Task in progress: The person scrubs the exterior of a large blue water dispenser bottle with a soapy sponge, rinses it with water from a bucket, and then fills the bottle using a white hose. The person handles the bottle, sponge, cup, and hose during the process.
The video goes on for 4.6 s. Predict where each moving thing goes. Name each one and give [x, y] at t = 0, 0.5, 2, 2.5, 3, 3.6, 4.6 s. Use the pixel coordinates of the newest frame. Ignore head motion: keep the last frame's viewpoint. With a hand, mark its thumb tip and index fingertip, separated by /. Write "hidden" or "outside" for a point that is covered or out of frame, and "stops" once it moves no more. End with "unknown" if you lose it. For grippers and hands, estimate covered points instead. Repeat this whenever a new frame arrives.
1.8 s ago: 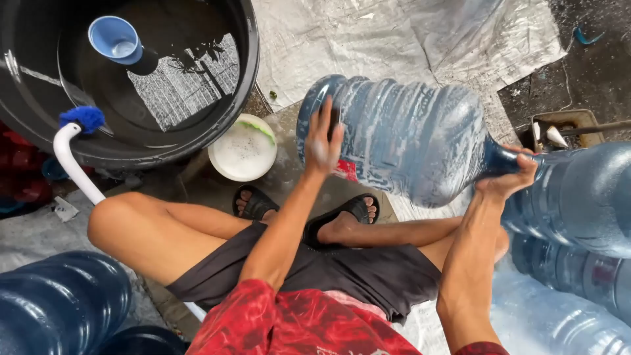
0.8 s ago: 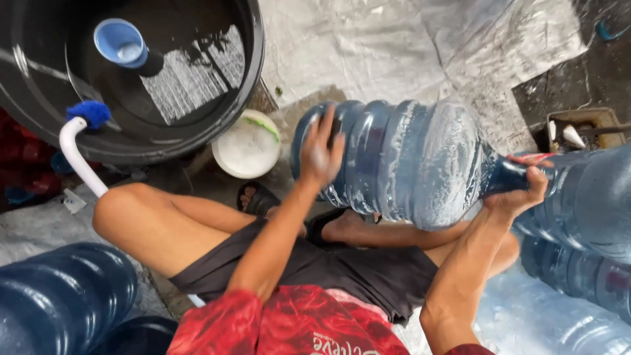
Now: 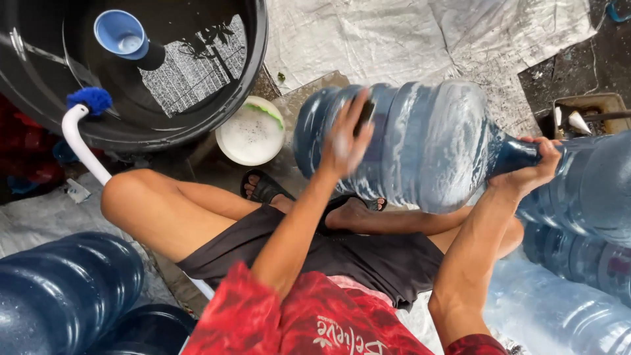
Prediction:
large blue water bottle: [404, 145] [404, 140] [414, 147] [412, 136] [420, 136] [405, 150] [428, 136]
dark-backed scrubbing sponge: [363, 116] [417, 93] [401, 82] [370, 92] [357, 68] [326, 104] [313, 79]
left hand: [368, 121]/[362, 90] [425, 103]/[424, 66] [405, 94]/[407, 62] [378, 106]/[377, 73] [356, 80]/[362, 54] [338, 112]/[330, 84] [301, 73]/[320, 61]
right hand: [550, 147]/[543, 147] [546, 137]/[551, 138] [539, 150]/[557, 142] [552, 133]/[561, 131] [554, 136]/[558, 135] [520, 134]/[516, 136] [328, 181]/[331, 156]

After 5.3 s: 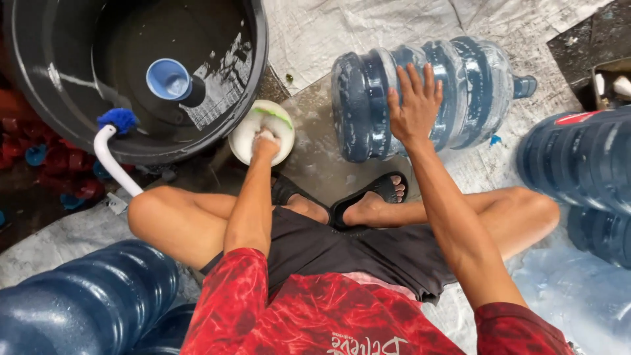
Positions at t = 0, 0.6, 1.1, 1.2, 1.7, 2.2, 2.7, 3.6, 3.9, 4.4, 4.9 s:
large blue water bottle: [426, 99] [424, 113] [439, 104] [441, 101] [436, 105] [436, 106] [429, 100] [428, 95] [424, 103] [431, 131] [436, 147]
dark-backed scrubbing sponge: [281, 109] [260, 132] [361, 57] [361, 45] [365, 74] [346, 115] [341, 139] [353, 92] [350, 66] [345, 129] [359, 95]
left hand: [276, 136]/[268, 131] [271, 139]/[259, 120] [373, 69]/[371, 37] [372, 52]/[366, 25] [379, 87]/[388, 50] [363, 122]/[354, 89] [350, 147]/[331, 119] [366, 104]/[369, 75] [367, 80]/[360, 47] [372, 138]/[347, 102] [373, 117]/[359, 76]
right hand: [390, 87]/[398, 68] [390, 91]/[406, 75] [399, 97]/[404, 76] [401, 91]/[406, 73] [399, 91]/[402, 78] [398, 84]/[402, 72] [393, 76]/[396, 64] [393, 66]/[398, 56] [393, 82]/[397, 68] [392, 141]/[400, 121] [387, 165]/[400, 140]

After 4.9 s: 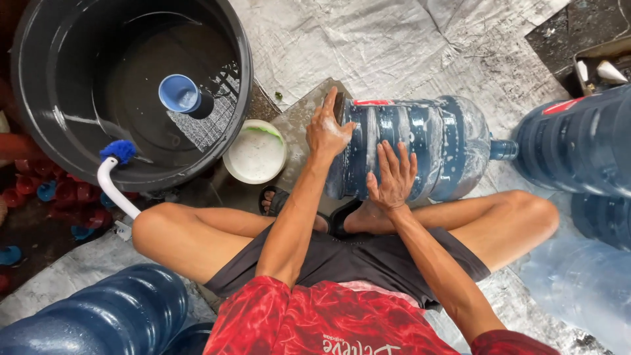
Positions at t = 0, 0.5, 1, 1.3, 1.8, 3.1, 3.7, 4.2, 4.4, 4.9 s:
large blue water bottle: [409, 150] [404, 145] [405, 142] [398, 145] [402, 146] [404, 142] [399, 115] [399, 122] [395, 112] [382, 87]
dark-backed scrubbing sponge: [337, 106] [331, 139] [333, 140] [314, 106] [332, 113] [331, 97] [325, 145] [331, 88] [328, 124] [326, 100]
left hand: [353, 126]/[336, 89] [344, 156]/[329, 120] [345, 159]/[339, 128] [320, 114]/[312, 91] [342, 126]/[342, 98] [331, 101]/[337, 93] [332, 155]/[340, 143] [334, 101]/[339, 84] [339, 138]/[345, 119] [328, 106]/[330, 86]
right hand: [370, 171]/[379, 145] [363, 136]/[370, 115] [365, 138]/[369, 117] [363, 137]/[368, 118] [366, 137]/[369, 118] [374, 158]/[401, 139] [361, 96]/[377, 84] [369, 118]/[381, 103] [361, 100]/[371, 87] [419, 71]/[436, 58]

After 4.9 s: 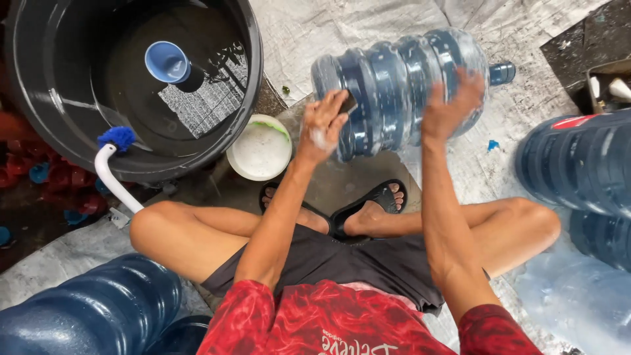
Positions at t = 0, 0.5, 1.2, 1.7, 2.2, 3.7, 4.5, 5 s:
large blue water bottle: [399, 92] [409, 71] [412, 97] [407, 118] [436, 117] [418, 75] [397, 71] [396, 77]
dark-backed scrubbing sponge: [342, 103] [333, 44] [341, 72] [390, 48] [408, 0] hidden [493, 76] [512, 53]
left hand: [343, 109]/[347, 89] [338, 48]/[333, 26] [341, 76]/[344, 65] [389, 55]/[373, 28] [414, 15]/[411, 4] [282, 156]/[273, 153] [449, 119]/[511, 55] [474, 89]/[481, 94]
right hand: [439, 79]/[458, 67] [458, 119]/[430, 120] [418, 145]/[377, 149] [443, 194]/[402, 171] [512, 170]/[504, 206] [517, 99]/[528, 88] [472, 109]/[493, 74] [472, 105]/[499, 73]

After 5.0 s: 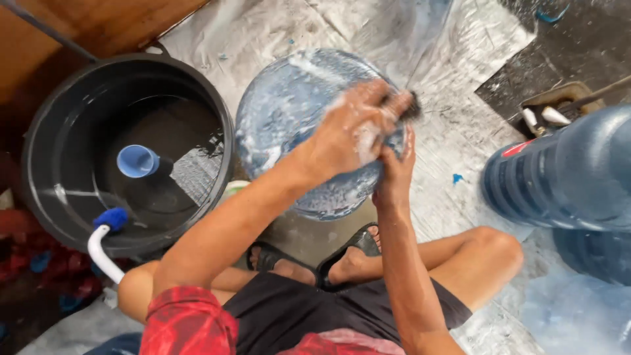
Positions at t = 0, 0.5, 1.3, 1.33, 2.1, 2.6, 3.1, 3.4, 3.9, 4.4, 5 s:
large blue water bottle: [320, 133] [311, 128] [325, 120] [329, 121] [338, 104] [351, 106] [338, 124] [340, 119] [329, 111] [322, 116] [367, 156]
dark-backed scrubbing sponge: [399, 106] [393, 80] [382, 101] [367, 95] [332, 112] [281, 83] [305, 65] [305, 90] [318, 112] [256, 96] [229, 208]
left hand: [381, 135]/[386, 138] [375, 95]/[405, 87] [361, 113]/[386, 92] [349, 94]/[364, 73] [328, 139]/[336, 106] [244, 95]/[262, 83] [298, 82]/[306, 50] [294, 107]/[308, 82] [321, 135]/[321, 109] [248, 122]/[236, 89] [273, 175]/[277, 172]
right hand: [380, 147]/[403, 120] [373, 136]/[396, 101] [387, 127]/[410, 94] [388, 124]/[412, 92] [401, 86]/[424, 59] [417, 106]/[440, 76] [407, 125]/[419, 89] [403, 110]/[416, 75] [387, 114]/[419, 87] [371, 81]/[375, 64] [425, 148]/[424, 112]

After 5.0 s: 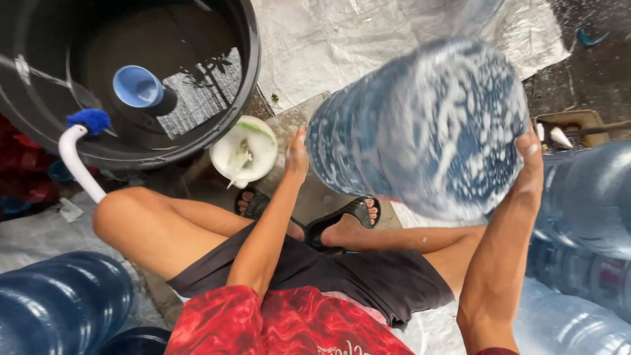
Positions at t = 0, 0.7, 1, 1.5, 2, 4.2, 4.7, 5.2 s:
large blue water bottle: [419, 133] [391, 129] [356, 106] [342, 96] [331, 61] [349, 81] [334, 81] [396, 87]
blue plastic cup: [138, 87] [138, 87] [138, 87] [138, 87] [166, 101] [205, 81] [211, 65] [218, 47]
left hand: [300, 128]/[300, 127] [308, 49]/[314, 45] [315, 41]/[352, 32] [238, 90]/[240, 69] [162, 115]/[156, 111] [207, 104]/[204, 92] unknown
right hand: [520, 138]/[507, 101] [489, 164]/[462, 159] [407, 146]/[390, 146] [393, 73]/[401, 50] [342, 20]/outside [338, 18]/outside [298, 25]/outside [443, 31]/[463, 16]

